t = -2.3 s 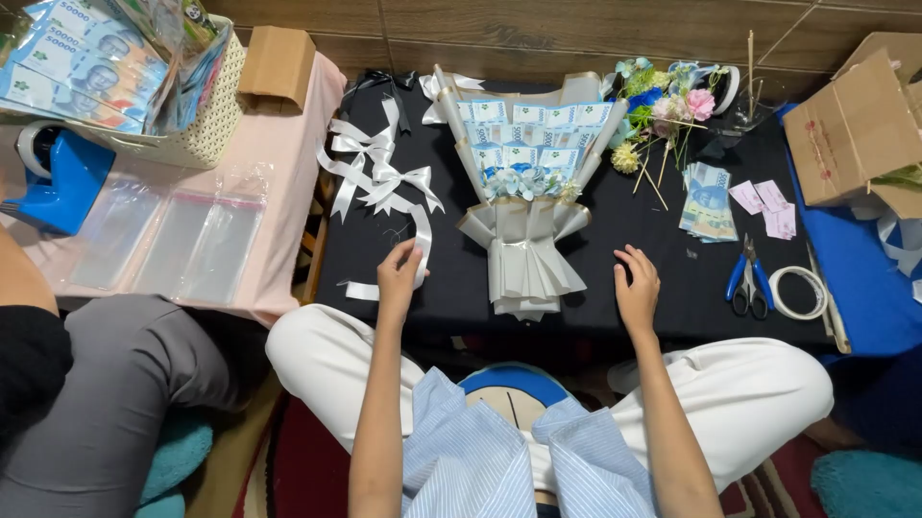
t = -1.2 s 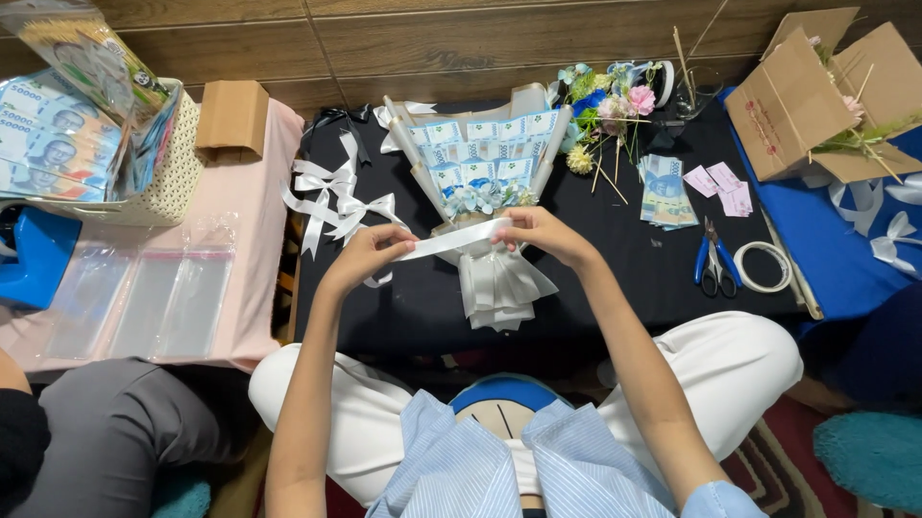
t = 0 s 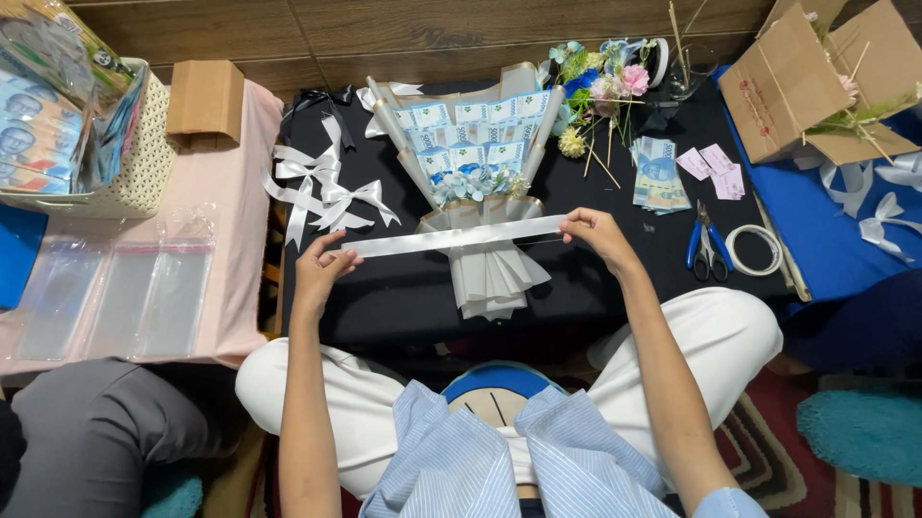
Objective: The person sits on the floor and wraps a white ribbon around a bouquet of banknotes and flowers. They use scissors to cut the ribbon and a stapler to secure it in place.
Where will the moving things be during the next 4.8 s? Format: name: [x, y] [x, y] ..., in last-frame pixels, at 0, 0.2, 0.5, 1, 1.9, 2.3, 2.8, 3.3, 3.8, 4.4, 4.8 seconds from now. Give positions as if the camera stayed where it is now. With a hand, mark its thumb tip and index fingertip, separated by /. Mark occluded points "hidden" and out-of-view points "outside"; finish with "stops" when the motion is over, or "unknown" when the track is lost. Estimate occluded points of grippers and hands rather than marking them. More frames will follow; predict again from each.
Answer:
white satin ribbon strip: [454, 237] [452, 220] [447, 212] [479, 244] [441, 259] [442, 264] [437, 264] [421, 263] [418, 264] [426, 263] [428, 262]
black-handled scissors: [706, 250] [706, 250] [706, 250] [706, 250] [706, 250] [704, 253] [716, 277] [570, 279] [539, 289] [541, 281] [542, 281]
left hand: [353, 254]/[345, 232] [342, 235]/[332, 213] [331, 228]/[320, 205] [498, 234]/[508, 200] [542, 226]/[545, 218] [538, 220]/[540, 217] [532, 217]/[530, 216] [508, 218]/[511, 217] [513, 228]/[514, 230] [519, 241]/[519, 242] [520, 242]/[520, 244]
right hand: [559, 224]/[557, 224] [567, 207]/[563, 204] [567, 193]/[563, 189] [536, 227]/[530, 229] [659, 247]/[652, 243] [700, 270]/[713, 268] [713, 294]/[718, 307] [559, 307]/[561, 311] [522, 308]/[543, 305] [524, 297]/[543, 295] [527, 296]/[543, 297]

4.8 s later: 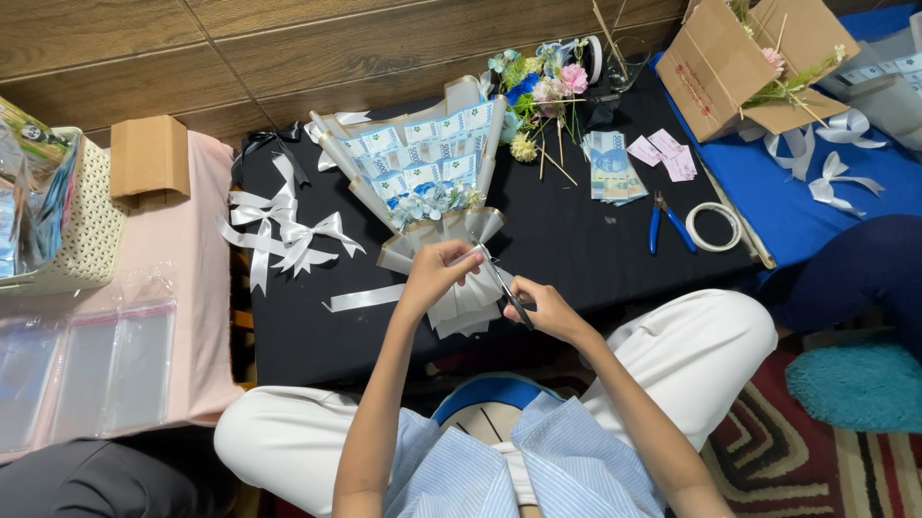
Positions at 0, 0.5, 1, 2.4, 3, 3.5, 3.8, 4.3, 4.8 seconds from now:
white satin ribbon strip: [392, 292] [405, 294] [428, 288] [431, 281] [400, 310] [465, 269] [454, 255] [474, 247] [480, 252]
black-handled scissors: [509, 294] [531, 288] [554, 281] [569, 262] [517, 237] [516, 216] [552, 176] [598, 176] [593, 209]
left hand: [480, 259]/[481, 261] [511, 249]/[508, 252] [536, 244]/[533, 248] [535, 237]/[533, 239] [498, 268]/[492, 273] [461, 278]/[460, 281] [412, 287]/[411, 281] [388, 294]/[380, 269] [416, 286]/[409, 263]
right hand: [496, 310]/[514, 308] [516, 301]/[531, 307] [538, 296]/[552, 304] [552, 277]/[557, 283] [483, 265]/[489, 260] [489, 244]/[494, 240] [520, 207]/[526, 203] [569, 196]/[575, 194] [571, 216]/[564, 237]

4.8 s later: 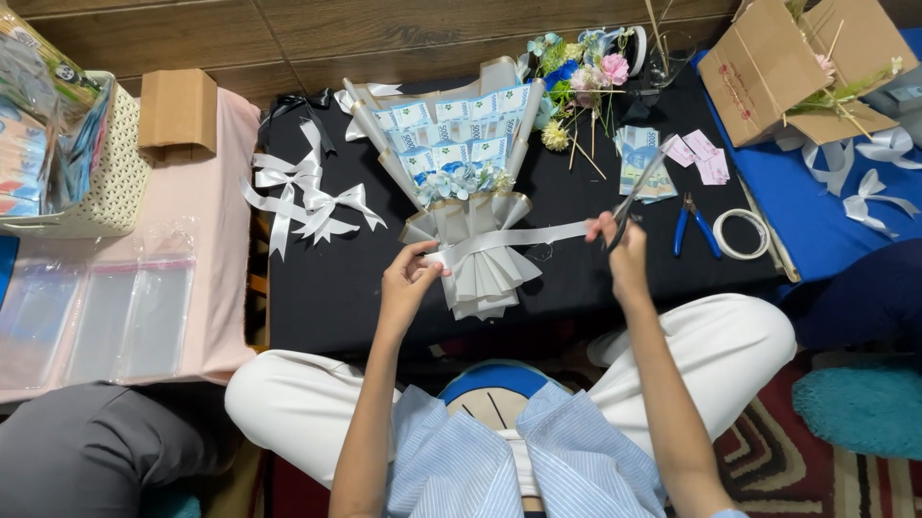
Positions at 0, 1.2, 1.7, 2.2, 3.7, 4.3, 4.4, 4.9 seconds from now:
black-handled scissors: [628, 203] [534, 245] [522, 313] [489, 314] [482, 305] stops
left hand: [439, 265]/[434, 241] [479, 273]/[472, 255] [462, 262]/[450, 236] stops
right hand: [602, 209]/[592, 230] [495, 257]/[510, 269] [511, 338]/[509, 346] [482, 331]/[488, 347] [474, 321]/[481, 338] [475, 319]/[488, 338] stops

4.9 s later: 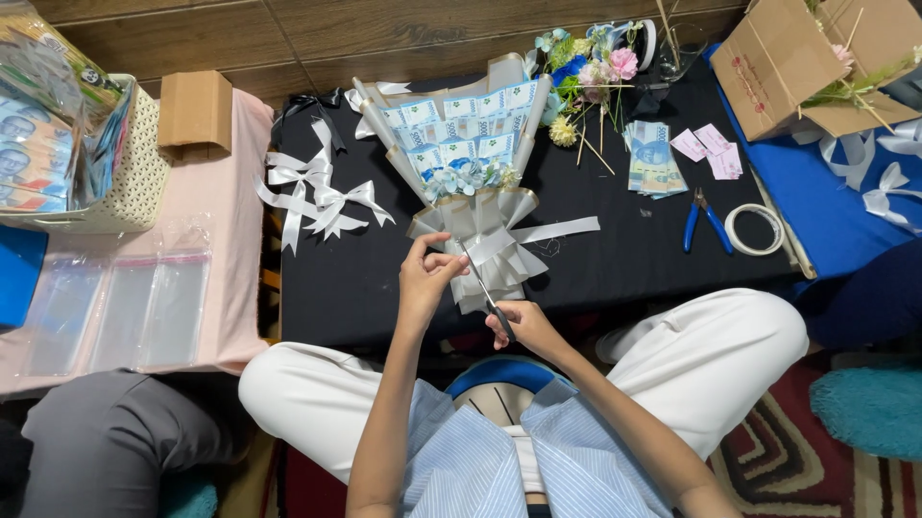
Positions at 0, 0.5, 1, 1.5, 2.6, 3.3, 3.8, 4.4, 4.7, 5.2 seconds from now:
black-handled scissors: [488, 296] [489, 299] [487, 298] [487, 297] [472, 316] [629, 216] [639, 204] [641, 204] [646, 201] [649, 200]
left hand: [468, 259]/[451, 235] [468, 258]/[449, 235] [467, 257]/[452, 236] [468, 257]/[453, 236] [426, 254]/[425, 250] [389, 256]/[389, 250] [400, 265]/[400, 259] [576, 241]/[579, 239] [562, 236]/[568, 235] [558, 236]/[567, 221]
right hand: [480, 316]/[497, 334] [478, 316]/[498, 334] [478, 316]/[497, 332] [478, 315]/[499, 333] [463, 330]/[474, 346] [635, 237]/[632, 226] [652, 221]/[661, 213] [646, 221]/[641, 218] [650, 220]/[645, 217] [642, 219]/[637, 217]

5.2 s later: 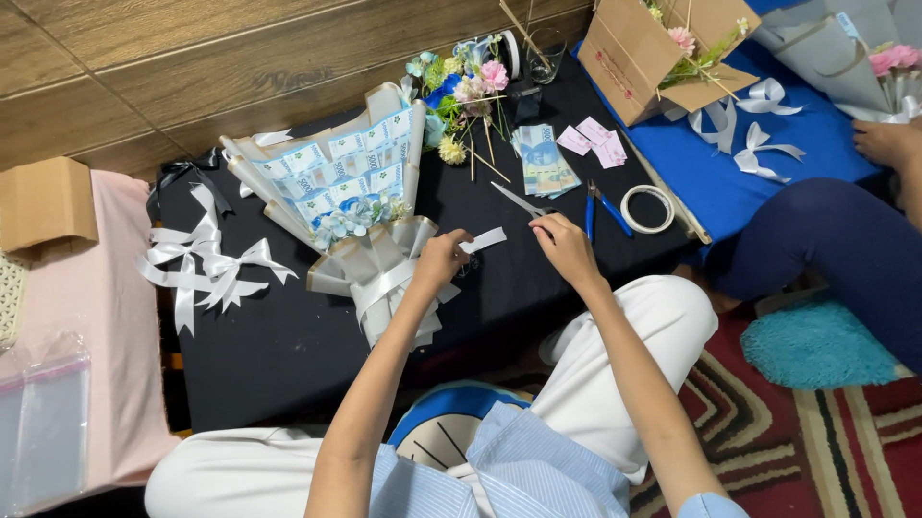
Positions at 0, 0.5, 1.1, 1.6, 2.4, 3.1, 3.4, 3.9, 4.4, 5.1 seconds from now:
white satin ribbon strip: [408, 268] [418, 262] [420, 261] [407, 265] [387, 267] [389, 281] [393, 278] [388, 277] [385, 279] [347, 306]
wrapped banknote and flower bouquet: [362, 216] [362, 216] [362, 216] [362, 216] [362, 216] [362, 216] [362, 216] [362, 216] [360, 210] [384, 181]
left hand: [465, 258]/[471, 242] [411, 271]/[414, 238] [302, 354]/[294, 336] [350, 317]/[341, 300] [280, 331]/[270, 314] [287, 345]/[291, 331] [318, 317]/[315, 304] [356, 298]/[341, 289] [355, 303]/[344, 289] [284, 350]/[283, 348]
right hand: [535, 227]/[530, 226] [504, 243]/[498, 233] [485, 218]/[488, 221] [459, 214]/[457, 221] [478, 212]/[474, 205] [497, 250]/[475, 242] [421, 244]/[430, 250] [397, 246]/[422, 254] [391, 260]/[419, 252] [400, 247]/[428, 221]

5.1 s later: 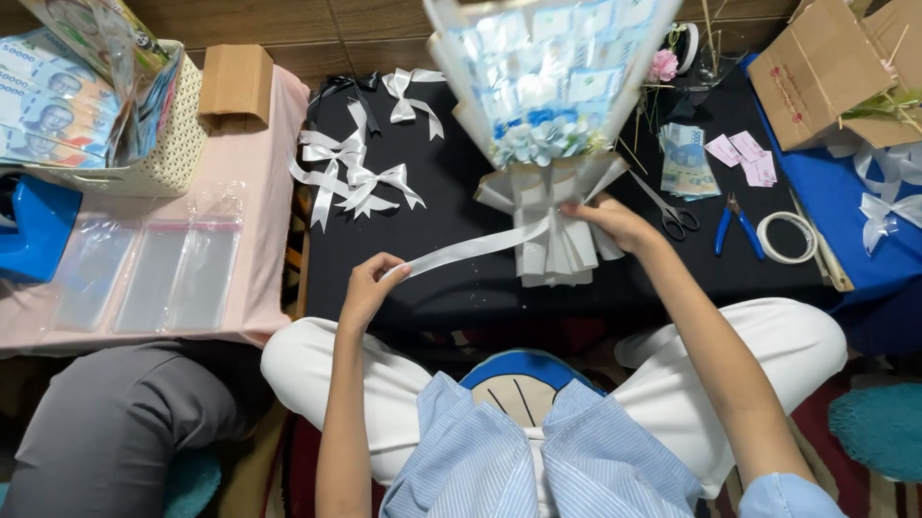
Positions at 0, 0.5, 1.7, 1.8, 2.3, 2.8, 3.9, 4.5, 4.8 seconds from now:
white satin ribbon strip: [475, 246] [487, 244] [566, 206] [562, 207] [451, 246] [449, 248] [533, 205] [503, 216] [505, 217]
wrapped banknote and flower bouquet: [547, 138] [701, 69] [496, 152] [489, 156] stops
left hand: [412, 268]/[409, 267] [473, 231]/[474, 234] [463, 243]/[460, 231] [463, 243]/[454, 226] [454, 244]/[450, 247] [418, 257]/[415, 243] [467, 210]/[444, 179] [498, 213]/[471, 173] [489, 227]/[477, 182]
right hand: [548, 204]/[567, 190] [688, 159]/[715, 120] [517, 213]/[520, 208] [506, 214]/[513, 210] [500, 210]/[520, 217] [568, 203]/[583, 201] [534, 204]/[533, 205] [509, 215]/[505, 215] [512, 215]/[509, 216]

